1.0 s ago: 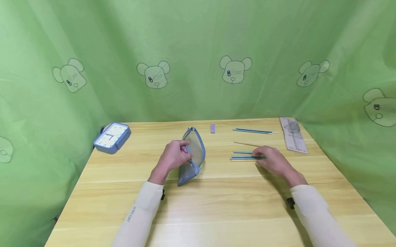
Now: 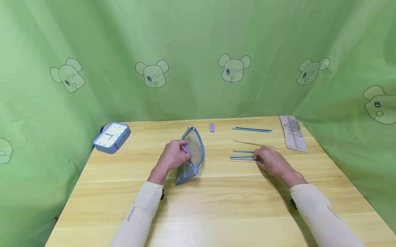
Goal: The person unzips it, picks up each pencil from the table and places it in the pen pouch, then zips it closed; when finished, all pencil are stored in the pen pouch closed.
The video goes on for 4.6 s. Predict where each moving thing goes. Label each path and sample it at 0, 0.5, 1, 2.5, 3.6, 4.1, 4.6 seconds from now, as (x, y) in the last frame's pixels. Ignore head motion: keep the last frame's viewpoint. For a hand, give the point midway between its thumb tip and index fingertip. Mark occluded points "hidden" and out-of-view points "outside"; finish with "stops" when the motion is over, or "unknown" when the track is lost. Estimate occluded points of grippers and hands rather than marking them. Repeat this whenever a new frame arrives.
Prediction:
yellow pencil: (251, 161) (248, 168) (243, 178) (209, 155) (203, 157) (201, 159) hidden
left hand: (201, 148) (201, 149) (202, 150) (204, 150) (211, 152) (210, 152) (207, 149)
right hand: (264, 160) (259, 168) (253, 179) (220, 154) (211, 153) (209, 152) (212, 147)

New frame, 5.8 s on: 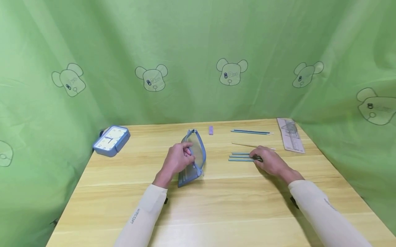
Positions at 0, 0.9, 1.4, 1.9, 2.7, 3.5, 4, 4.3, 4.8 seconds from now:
blue pencil: (250, 161) (250, 164) (246, 176) (241, 179) (223, 151) (203, 157) hidden hidden hidden
left hand: (203, 151) (204, 152) (204, 152) (203, 151) (205, 152) (212, 155) (210, 152) (207, 151) (207, 151)
right hand: (260, 159) (261, 165) (254, 177) (250, 179) (231, 150) (211, 151) (211, 149) (229, 147) (262, 158)

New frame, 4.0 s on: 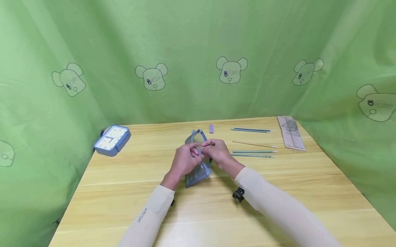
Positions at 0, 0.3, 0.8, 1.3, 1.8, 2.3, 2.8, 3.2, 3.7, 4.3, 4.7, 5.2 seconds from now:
blue pencil: (252, 156) (252, 156) (252, 156) (252, 157) (246, 169) (241, 172) (234, 159) (221, 153) (205, 156) (200, 155) hidden hidden
right hand: (212, 148) (230, 146) (263, 156) (262, 159) (253, 168) (249, 174) (242, 158) (229, 151) (214, 152) (211, 150) (212, 149) (245, 148)

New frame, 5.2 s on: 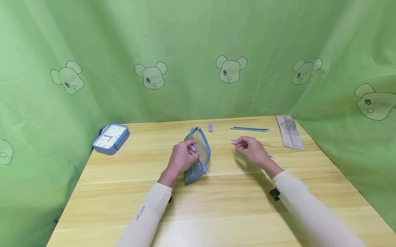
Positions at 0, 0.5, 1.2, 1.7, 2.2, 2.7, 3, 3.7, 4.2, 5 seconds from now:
blue pencil: (270, 156) (256, 150) (255, 151) (251, 157) (243, 165) (239, 163) (240, 150) (213, 155) (204, 155) hidden
right hand: (244, 147) (263, 149) (262, 153) (257, 158) (249, 167) (248, 164) (245, 152) (219, 154) (212, 151) (212, 156)

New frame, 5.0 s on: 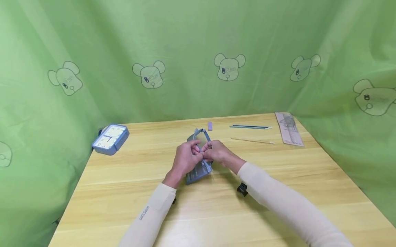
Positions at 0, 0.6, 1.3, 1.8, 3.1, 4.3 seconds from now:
yellow pencil: (252, 141) (252, 141) (252, 141) (250, 147) (233, 166) (208, 151)
right hand: (212, 155) (237, 140) (265, 143) (260, 148) (243, 164) (215, 149)

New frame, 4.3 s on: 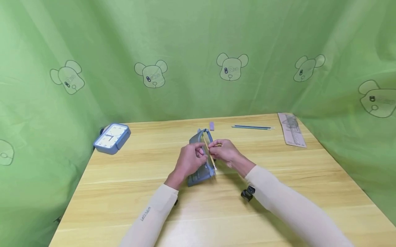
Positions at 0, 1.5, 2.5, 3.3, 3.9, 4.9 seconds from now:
right hand: (217, 149) (218, 153) (219, 148) (269, 131) (265, 133) (262, 133)

